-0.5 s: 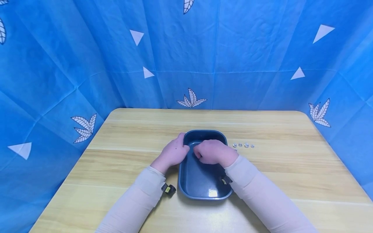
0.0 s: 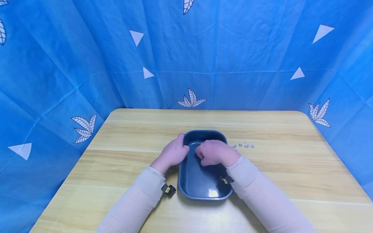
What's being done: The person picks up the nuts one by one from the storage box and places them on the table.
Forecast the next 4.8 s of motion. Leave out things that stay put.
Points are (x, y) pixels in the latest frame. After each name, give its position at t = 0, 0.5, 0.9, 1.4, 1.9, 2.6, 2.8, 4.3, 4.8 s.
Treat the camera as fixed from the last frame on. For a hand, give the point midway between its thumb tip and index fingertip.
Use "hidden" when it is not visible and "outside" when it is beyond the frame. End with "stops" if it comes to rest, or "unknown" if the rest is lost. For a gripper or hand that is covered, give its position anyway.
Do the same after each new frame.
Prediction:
small silver hex nut: hidden hidden (203, 148) (215, 143) (233, 141) (240, 144) (241, 145) (240, 149) (241, 151)
right hand: (201, 161) (201, 156) (204, 151) (214, 145) (234, 142) (242, 144) (243, 146) (241, 150) (241, 146)

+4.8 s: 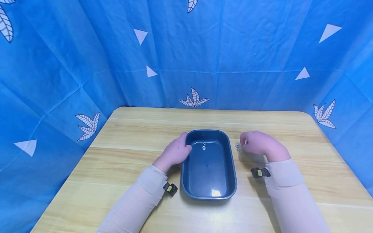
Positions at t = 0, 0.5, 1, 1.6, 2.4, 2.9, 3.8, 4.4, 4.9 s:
right hand: (244, 146) (239, 144) (230, 139) (211, 138) (204, 146) (203, 147) (207, 146) (208, 151) (207, 153)

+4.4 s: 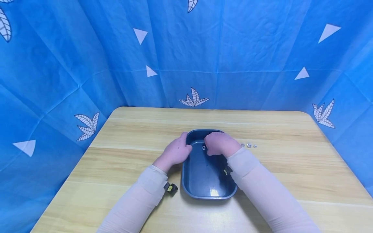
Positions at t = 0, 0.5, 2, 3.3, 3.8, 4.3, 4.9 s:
small silver hex nut: (207, 148) hidden (221, 136) (243, 142) (250, 145) (250, 150) (249, 151)
right hand: (208, 151) (207, 152) (220, 138) (243, 144) (251, 146) (252, 150) (250, 151)

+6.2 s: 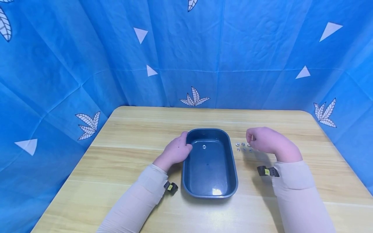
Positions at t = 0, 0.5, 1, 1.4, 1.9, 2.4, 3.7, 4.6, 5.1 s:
right hand: (250, 143) (246, 141) (236, 140) (228, 141) (219, 139) (206, 141) (202, 149) (209, 152) (209, 154)

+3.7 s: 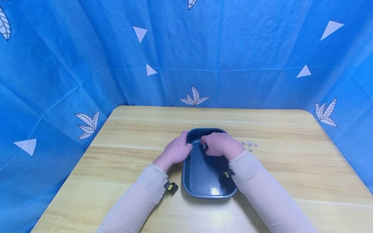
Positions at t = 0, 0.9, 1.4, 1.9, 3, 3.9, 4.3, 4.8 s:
silver hex nut: (204, 146) (208, 151) (209, 152) (208, 152) (207, 150) (221, 143) (233, 140) (249, 140)
right hand: (202, 149) (209, 152) (210, 154) (209, 154) (206, 151) (221, 144) (234, 140) (248, 141)

